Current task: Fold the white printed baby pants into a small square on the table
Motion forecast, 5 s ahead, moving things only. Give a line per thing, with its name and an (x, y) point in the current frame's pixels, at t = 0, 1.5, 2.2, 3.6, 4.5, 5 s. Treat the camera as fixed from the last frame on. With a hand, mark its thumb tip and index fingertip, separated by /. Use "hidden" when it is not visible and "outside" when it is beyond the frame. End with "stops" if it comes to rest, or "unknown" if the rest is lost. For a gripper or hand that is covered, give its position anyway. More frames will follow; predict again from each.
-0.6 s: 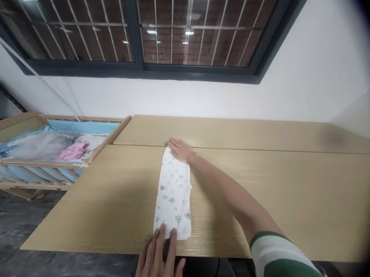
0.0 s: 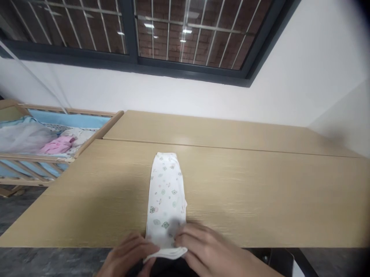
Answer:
white printed baby pants: (166, 204) (166, 176) (168, 172) (164, 160) (164, 156) (168, 173)
right hand: (183, 249)/(168, 248) (158, 172)/(153, 160) (180, 198)/(171, 176) (167, 167)/(166, 155) (174, 151)/(175, 142) (166, 156)/(165, 150)

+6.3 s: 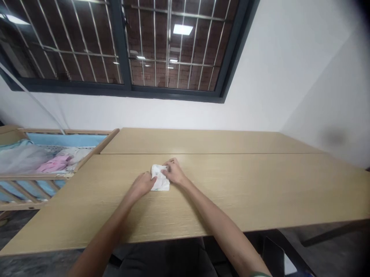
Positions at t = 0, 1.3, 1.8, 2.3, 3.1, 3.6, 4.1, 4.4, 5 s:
white printed baby pants: (160, 178) (77, 261) (113, 222) (157, 197) (158, 192) (157, 190) (155, 191) (146, 191) (142, 195)
right hand: (162, 172)/(161, 168) (106, 253)/(101, 237) (148, 201)/(138, 199) (177, 158)/(173, 160) (176, 156)/(174, 155) (175, 155)/(175, 155) (168, 152)/(168, 149) (153, 151)/(152, 147) (140, 151)/(140, 151)

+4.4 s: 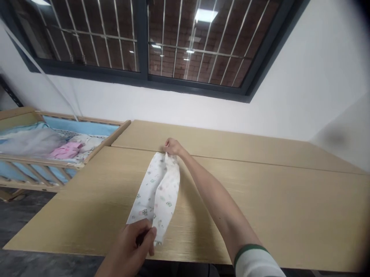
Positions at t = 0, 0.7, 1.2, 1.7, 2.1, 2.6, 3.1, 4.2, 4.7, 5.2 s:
white printed baby pants: (157, 196) (153, 200) (154, 196) (154, 196) (154, 196) (170, 210) (173, 187) (173, 184) (173, 181) (172, 172)
left hand: (156, 225)/(149, 250) (128, 237)/(125, 232) unknown
right hand: (166, 150)/(165, 146) (153, 149)/(153, 148) (133, 224)/(125, 202) (156, 162)/(153, 154) (174, 158)/(172, 149) (182, 265)/(167, 259) (180, 173)/(183, 169) (164, 173)/(160, 163) (177, 181)/(175, 178) (183, 174)/(179, 172)

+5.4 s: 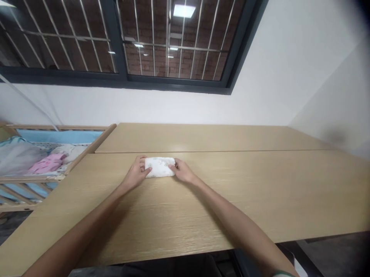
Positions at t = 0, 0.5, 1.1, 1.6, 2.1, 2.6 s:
white printed baby pants: (160, 167) (159, 164) (161, 166) (160, 164) (163, 174) (161, 174)
left hand: (152, 166)/(147, 158) (163, 166)/(158, 154) (162, 177)/(157, 165) (153, 167)/(153, 161) (161, 184)/(159, 174) (173, 197)/(166, 181)
right hand: (169, 165)/(169, 164) (163, 168)/(160, 157) (166, 176)/(165, 157) (167, 154)/(168, 146) (162, 156)/(162, 152) (160, 174)/(154, 166)

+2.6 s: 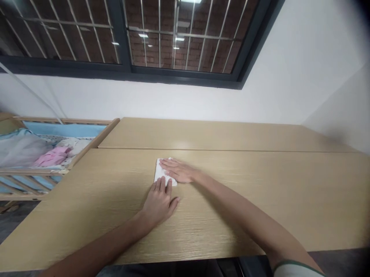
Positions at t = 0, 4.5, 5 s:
white printed baby pants: (165, 172) outside outside
right hand: (164, 173)/(158, 164) outside/(99, 276) (108, 251)/(102, 244)

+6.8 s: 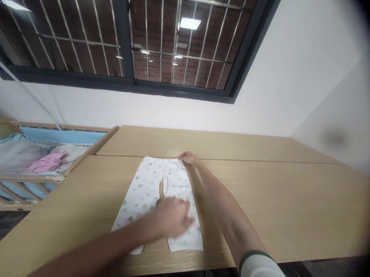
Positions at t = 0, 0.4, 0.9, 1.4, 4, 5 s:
white printed baby pants: (159, 197) (158, 198) (157, 199) (141, 206) (163, 217) (165, 186)
left hand: (192, 213)/(184, 212) (211, 248)/(201, 242) (198, 237)/(198, 253) (116, 240)/(110, 259) (140, 272)/(156, 269) (163, 225)/(161, 215)
right hand: (179, 159)/(179, 160) (179, 160)/(180, 159) (175, 152)/(178, 149) (149, 154)/(150, 149) (179, 262)/(162, 259) (150, 214)/(140, 199)

